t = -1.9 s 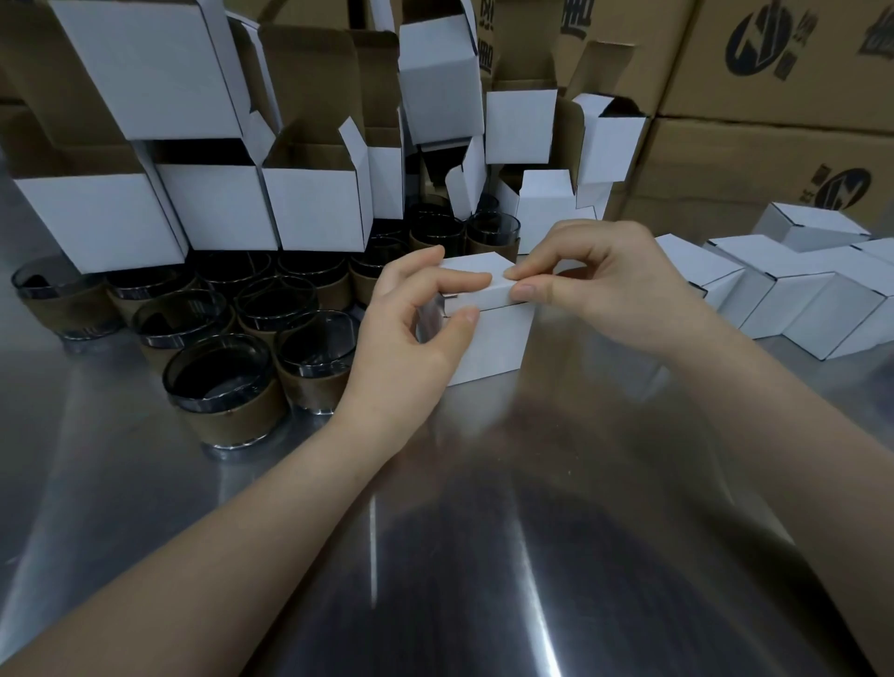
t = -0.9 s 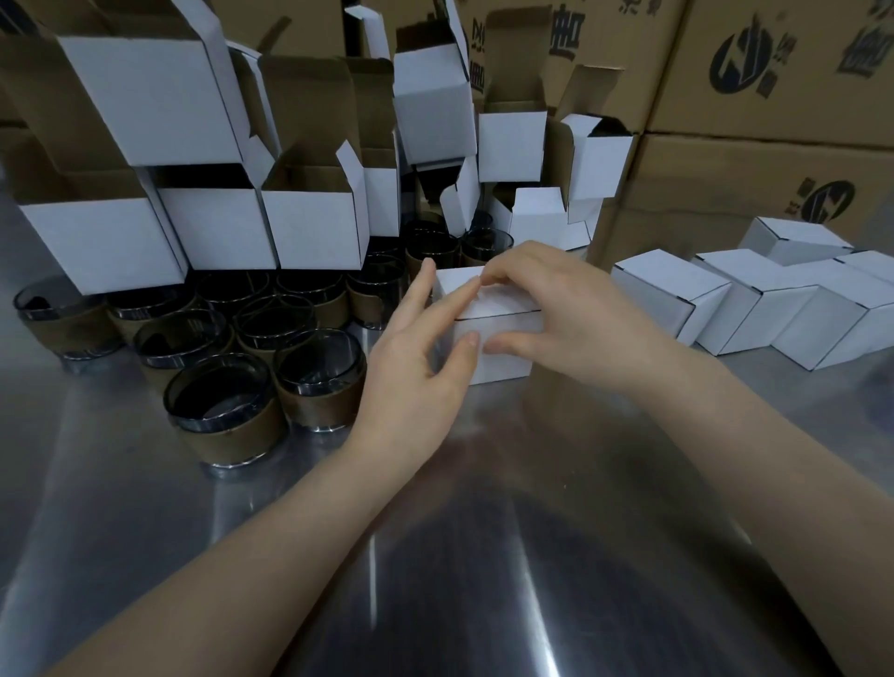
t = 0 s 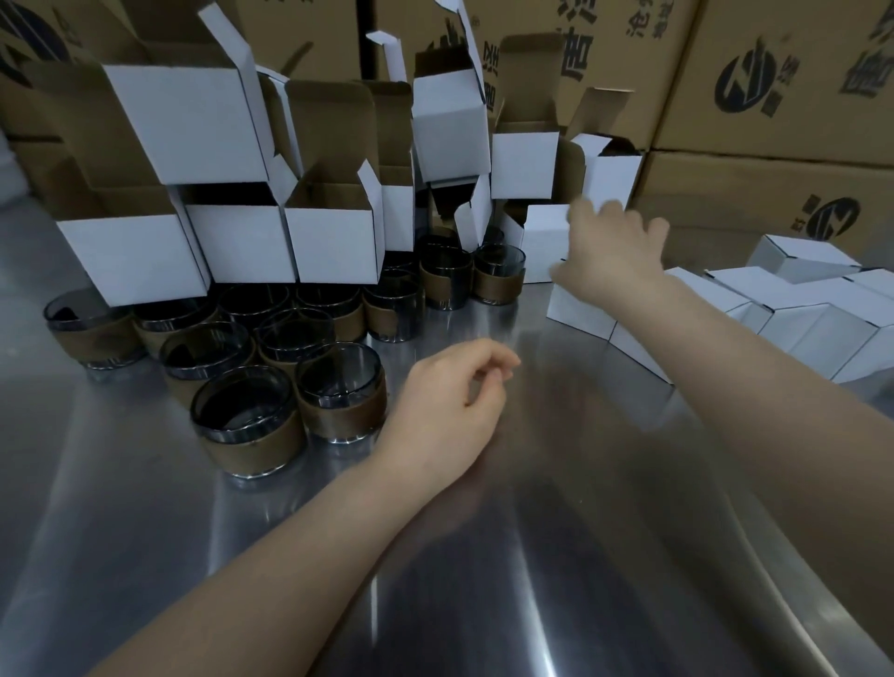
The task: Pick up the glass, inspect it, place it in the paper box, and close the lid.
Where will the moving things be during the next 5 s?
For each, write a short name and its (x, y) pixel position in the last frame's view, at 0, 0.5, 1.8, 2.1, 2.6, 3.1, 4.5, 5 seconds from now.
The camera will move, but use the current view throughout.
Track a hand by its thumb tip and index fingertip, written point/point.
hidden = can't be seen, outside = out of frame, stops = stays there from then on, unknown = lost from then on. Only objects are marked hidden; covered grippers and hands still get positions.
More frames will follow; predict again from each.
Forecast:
white paper box: (584, 300) (609, 289) stops
white paper box: (451, 128) (445, 128) (503, 356) (492, 358) (493, 358) (489, 356) hidden (510, 351)
dark glass with brown sleeve: (342, 392) (342, 392) (342, 392) (342, 392) (342, 392) (342, 392) (330, 390) (458, 275)
left hand: (489, 371)/(517, 364) (485, 372)/(514, 369) (505, 344)/(514, 284) (487, 341)/(476, 288) (494, 339)/(468, 287) (489, 339)/(436, 291) unknown
right hand: (571, 262)/(582, 232) (429, 115)/(457, 51) (527, 261)/(516, 247) (524, 277)/(514, 247) (541, 278)/(513, 251) (549, 305)/(516, 254) (315, 413)/(307, 311) (443, 303)/(493, 210)

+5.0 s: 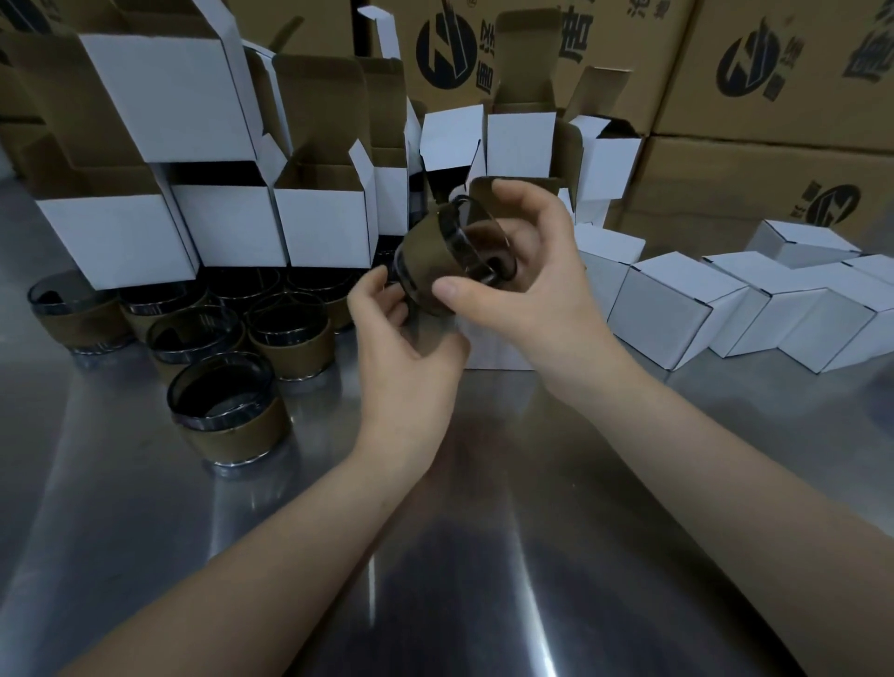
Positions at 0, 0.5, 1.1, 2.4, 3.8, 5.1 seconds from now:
dark glass with brown sleeve: (450, 255) (455, 269) (434, 260) (422, 263) (442, 255) (532, 217)
left hand: (460, 320)/(394, 257) (481, 304)/(421, 246) (450, 280)/(417, 255) (432, 271)/(436, 256) (394, 262)/(457, 270) (467, 327)/(445, 274)
right hand: (434, 285)/(487, 189) (448, 291)/(490, 188) (480, 249)/(490, 195) (427, 308)/(454, 208) (457, 313)/(468, 215) (547, 201)/(572, 164)

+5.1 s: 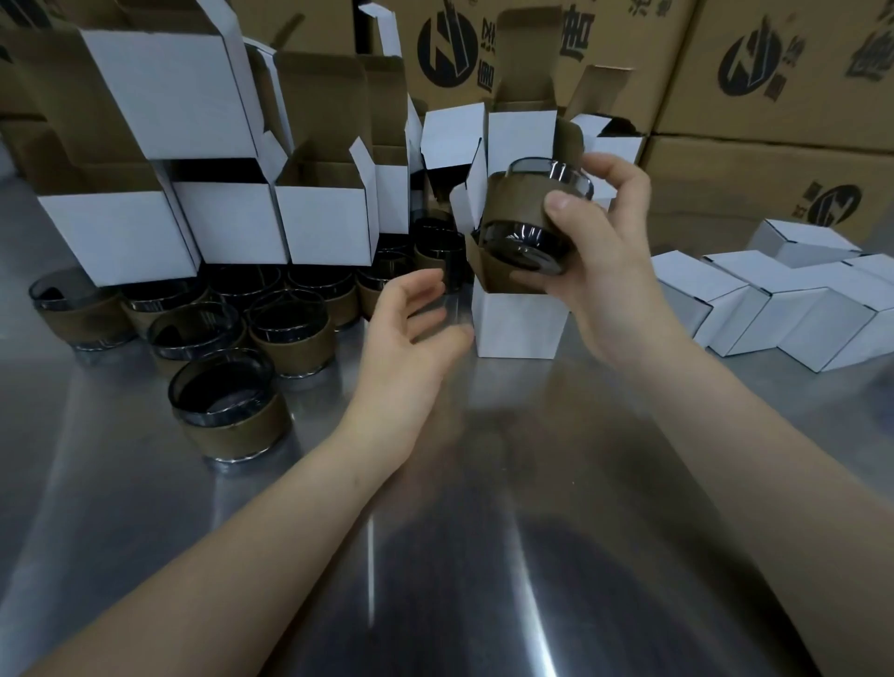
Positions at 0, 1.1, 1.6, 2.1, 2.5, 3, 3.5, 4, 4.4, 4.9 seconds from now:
white paper box: (520, 307) (478, 342) (482, 343) (485, 341) (482, 334) (482, 330) (484, 332) (461, 330) stops
dark glass with brown sleeve: (532, 215) (478, 268) (483, 296) (481, 306) (482, 309) hidden hidden hidden hidden hidden
left hand: (467, 325)/(445, 271) (509, 344)/(421, 260) (517, 355)/(424, 260) (523, 355)/(428, 247) (498, 331)/(403, 244) (491, 334)/(447, 266) (492, 313)/(463, 280) (472, 306)/(405, 225) (434, 292)/(453, 265) (439, 305)/(468, 291)
right hand: (548, 199)/(573, 161) (456, 293)/(502, 181) (476, 322)/(492, 240) (477, 334)/(480, 256) (489, 273)/(497, 223) (517, 280)/(481, 246) (526, 199)/(526, 174) (498, 265)/(515, 250) (489, 298)/(493, 278) (489, 303)/(494, 293)

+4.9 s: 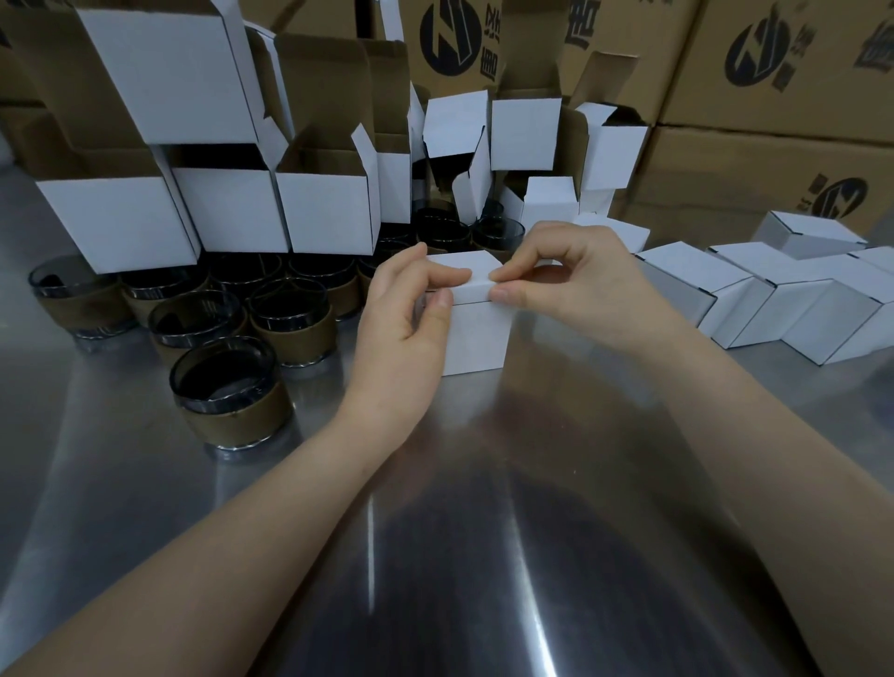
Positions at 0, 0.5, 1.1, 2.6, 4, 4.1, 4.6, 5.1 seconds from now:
white paper box: (468, 315) (465, 314) (466, 310) (585, 264) (609, 263) stops
dark glass with brown sleeve: (497, 237) (497, 237) (497, 237) (497, 237) (469, 266) (457, 257) (424, 273) (428, 268)
white paper box: (691, 285) (691, 285) (691, 285) (711, 287) (696, 281) stops
white paper box: (764, 292) (764, 292) (764, 292) (796, 299) stops
white paper box: (842, 309) (842, 309) (842, 309) (857, 320) (852, 336) stops
left hand: (442, 294)/(471, 279) (456, 307)/(473, 295) (455, 301)/(465, 276) (440, 326)/(468, 323) (442, 328)/(438, 271) (447, 327)/(414, 252) (454, 321)/(417, 247) (450, 323)/(408, 236)
right hand: (492, 293)/(497, 283) (494, 291)/(498, 298) (470, 309)/(478, 289) (603, 258)/(610, 244) (472, 285)/(488, 273) (465, 282)/(479, 266) (434, 313)/(449, 209) (438, 319)/(435, 229)

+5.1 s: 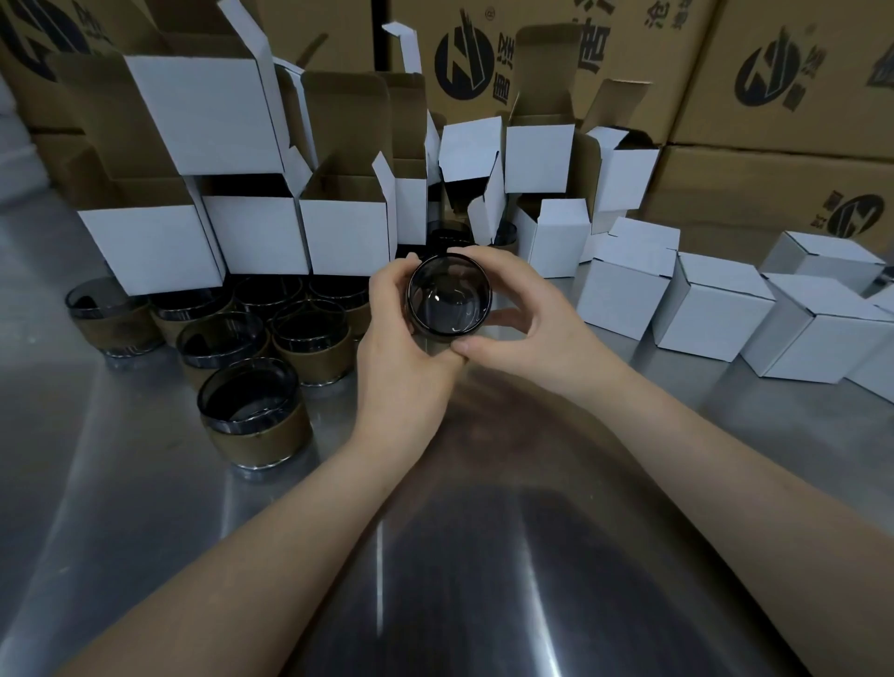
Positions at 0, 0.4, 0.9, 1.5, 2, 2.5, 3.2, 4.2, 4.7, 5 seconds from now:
dark glass with brown sleeve: (448, 296) (455, 295) (450, 312) (448, 300) (451, 295) (445, 293) (444, 275) (438, 294) (452, 280) (451, 287)
left hand: (466, 345)/(426, 261) (492, 330)/(437, 270) (498, 339)/(435, 272) (484, 339)/(427, 279) (465, 336)/(430, 265) (468, 333)/(432, 265) (449, 283)/(434, 265) (418, 273)/(446, 266) (419, 283)/(442, 274) (432, 281)/(459, 276)
right hand: (454, 341)/(452, 254) (461, 319)/(455, 256) (464, 321)/(462, 235) (451, 332)/(452, 262) (440, 343)/(453, 252) (439, 335)/(450, 247) (480, 268)/(441, 276) (431, 341)/(451, 238) (439, 326)/(462, 247) (439, 339)/(462, 232)

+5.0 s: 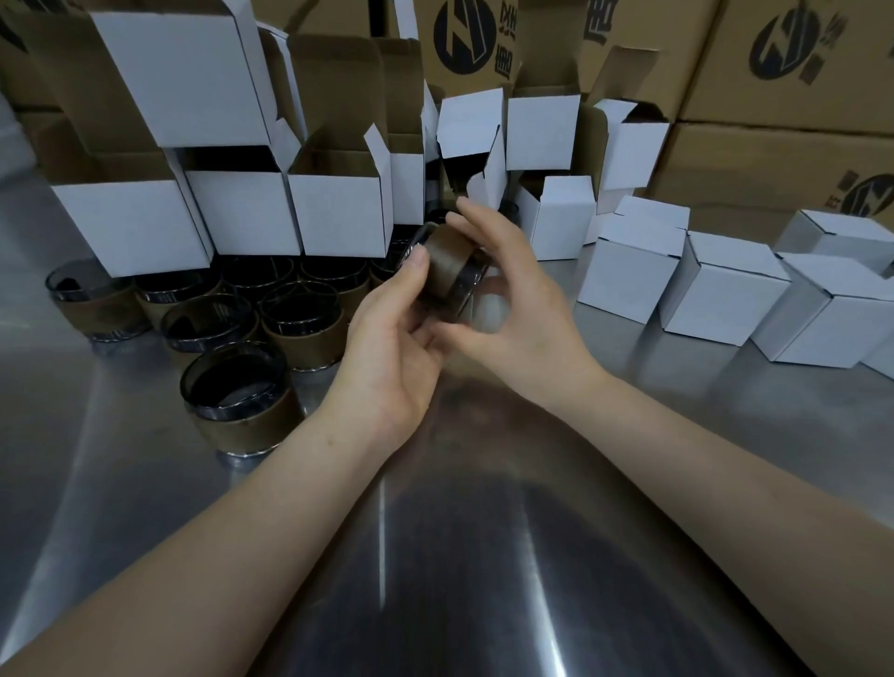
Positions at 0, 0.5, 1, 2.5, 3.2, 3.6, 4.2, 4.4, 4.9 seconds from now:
dark glass with brown sleeve: (447, 265) (454, 267) (463, 287) (469, 323) (469, 323) (482, 316) (566, 186) (527, 209) (512, 234)
white paper box: (339, 202) (339, 202) (339, 202) (402, 188) (401, 232) (406, 240) (480, 307) (494, 319) (496, 322)
left hand: (427, 260)/(456, 255) (438, 282)/(453, 255) (455, 316)/(423, 245) (492, 310)/(415, 252) (443, 263)/(324, 209) (447, 265)/(339, 217) (506, 334)/(416, 229) (510, 345)/(454, 227) (515, 353)/(444, 234)
right hand: (436, 322)/(459, 207) (454, 276)/(461, 216) (458, 307)/(474, 212) (460, 156)/(450, 139) (505, 263)/(498, 184) (455, 318)/(481, 248) (599, 153)/(565, 150) (545, 175)/(519, 169) (488, 234)/(503, 169)

